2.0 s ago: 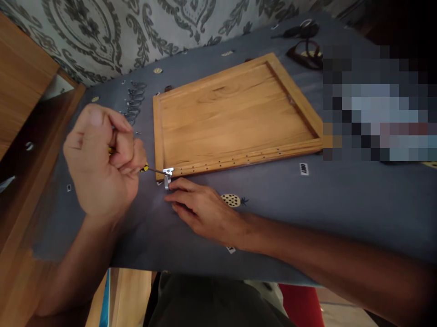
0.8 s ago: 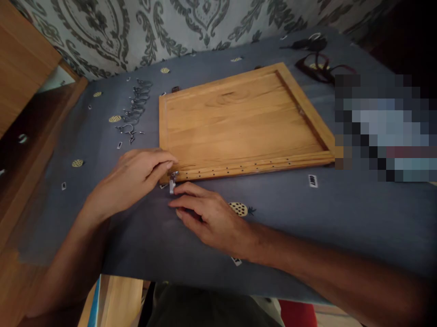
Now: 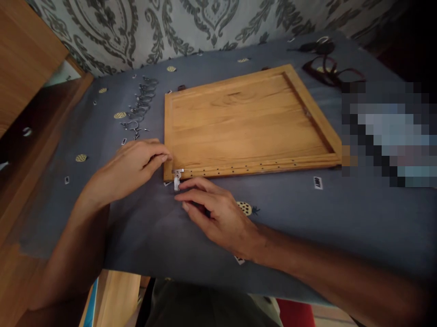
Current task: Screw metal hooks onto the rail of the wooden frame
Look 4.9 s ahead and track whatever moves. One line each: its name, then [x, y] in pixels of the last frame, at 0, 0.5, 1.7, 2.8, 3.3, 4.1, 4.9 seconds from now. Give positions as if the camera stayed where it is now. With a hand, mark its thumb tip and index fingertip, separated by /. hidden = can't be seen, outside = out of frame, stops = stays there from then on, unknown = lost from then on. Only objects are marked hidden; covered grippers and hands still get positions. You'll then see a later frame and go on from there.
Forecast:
yellow-handled screwdriver: hidden hidden [193, 214] [185, 221] [191, 223] [228, 184] [211, 187]
silver metal hook: [130, 125] [130, 125] [130, 125] [130, 125] [125, 117] [187, 165] [192, 183]
left hand: [168, 154]/[170, 164] [166, 140]/[170, 150] [230, 232]/[240, 195] [128, 131]/[123, 122] [122, 122]/[116, 113] [189, 156]/[188, 157] [184, 165]/[192, 163]
right hand: [187, 202]/[174, 203] [181, 209]/[174, 212] [173, 224]/[181, 227] [173, 220]/[176, 223] [177, 212]/[176, 223] [198, 185]/[206, 192] [193, 197]/[200, 204]

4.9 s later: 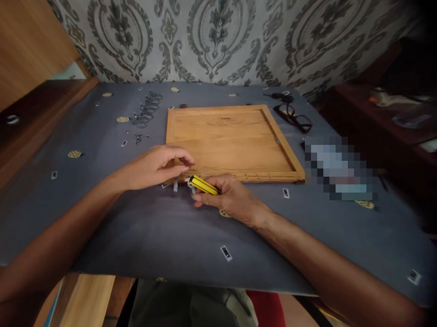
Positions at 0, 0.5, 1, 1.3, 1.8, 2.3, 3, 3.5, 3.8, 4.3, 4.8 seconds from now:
yellow-handled screwdriver: [209, 188] [206, 183] [206, 183] [220, 172] [208, 208] [208, 203] [201, 212] stops
left hand: [188, 168]/[193, 167] [191, 197]/[185, 184] [194, 194]/[184, 184] [192, 193]/[190, 181] [191, 193]/[190, 181] [191, 191]/[193, 179] [195, 192]/[189, 177] stops
right hand: [193, 197]/[198, 203] [188, 193]/[194, 199] [191, 192]/[202, 200] [203, 176]/[212, 190] [203, 201]/[206, 206] [211, 191]/[196, 178] [215, 198]/[195, 181] stops

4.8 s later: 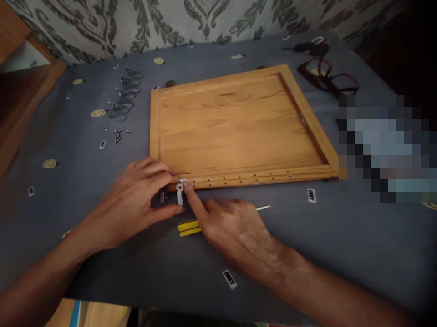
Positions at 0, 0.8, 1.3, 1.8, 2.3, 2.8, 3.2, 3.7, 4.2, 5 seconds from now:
yellow-handled screwdriver: [197, 227] [197, 227] [197, 227] [197, 227] [197, 227] [197, 227] [197, 227] [197, 227] [197, 237] [195, 232]
left hand: [183, 206]/[178, 189] [182, 205]/[179, 188] [184, 206]/[178, 188] [183, 212]/[180, 185] [182, 209]/[179, 185] [182, 205]/[177, 186] [183, 205]/[178, 186] [159, 180]/[165, 172] [165, 185]/[171, 178] [180, 205]/[177, 185]
right hand: [213, 208]/[185, 185] [210, 210]/[182, 188] [210, 213]/[184, 190] [211, 215]/[182, 190] [210, 212]/[182, 190] [211, 213]/[181, 190] [210, 212]/[182, 190] [214, 216]/[182, 191] [194, 219]/[183, 189] [190, 233]/[183, 189]

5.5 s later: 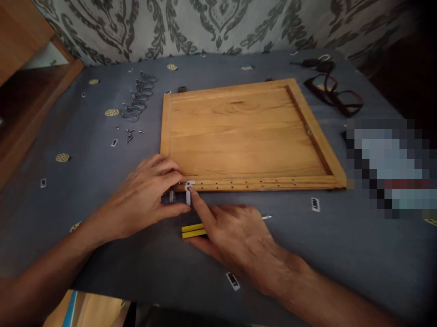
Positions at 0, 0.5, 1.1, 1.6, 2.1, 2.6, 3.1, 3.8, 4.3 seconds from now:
left hand: [189, 204]/[187, 186] [189, 204]/[186, 189] [189, 204]/[185, 189] [191, 204]/[184, 191] [189, 204]/[186, 190] [189, 203]/[187, 188] [189, 203]/[188, 187] [189, 205]/[187, 187] [166, 166]/[171, 163]
right hand: [189, 234]/[192, 194] [190, 226]/[194, 191] [189, 224]/[195, 194] [188, 220]/[195, 188] [186, 222]/[194, 189] [188, 224]/[193, 191] [188, 226]/[191, 190] stops

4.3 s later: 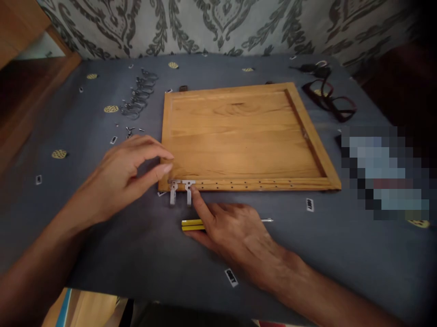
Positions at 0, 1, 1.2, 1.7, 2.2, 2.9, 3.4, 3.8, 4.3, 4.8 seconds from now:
small metal screw: hidden hidden hidden hidden [127, 137] [124, 146] [191, 181] stops
left hand: [169, 166]/[173, 162] [129, 134]/[135, 134] [105, 122]/[107, 122] [120, 136]/[114, 127] [130, 142]/[125, 135] [125, 147]/[122, 150] [192, 177]/[184, 178] [191, 181]/[190, 185] stops
right hand: [189, 226]/[190, 190] [191, 225]/[191, 191] [197, 221]/[192, 192] [192, 218]/[191, 189] [190, 223]/[191, 189] [188, 227]/[192, 188] stops

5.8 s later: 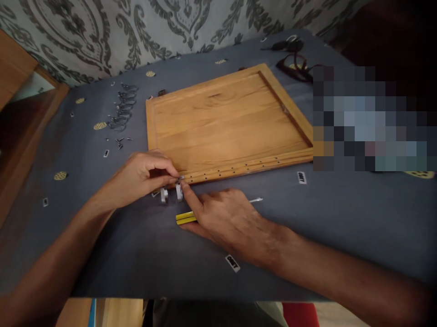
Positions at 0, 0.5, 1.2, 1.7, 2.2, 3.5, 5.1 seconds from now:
left hand: [178, 177]/[178, 181] [175, 175]/[179, 180] [174, 174]/[177, 181] [175, 175]/[177, 180] [177, 176]/[180, 182] [110, 140]/[118, 141] [173, 227]/[179, 233]
right hand: [182, 222]/[182, 185] [182, 220]/[181, 183] [182, 220]/[181, 185] [181, 222]/[182, 184] [182, 221]/[183, 184] [190, 218]/[184, 186] [188, 222]/[181, 182]

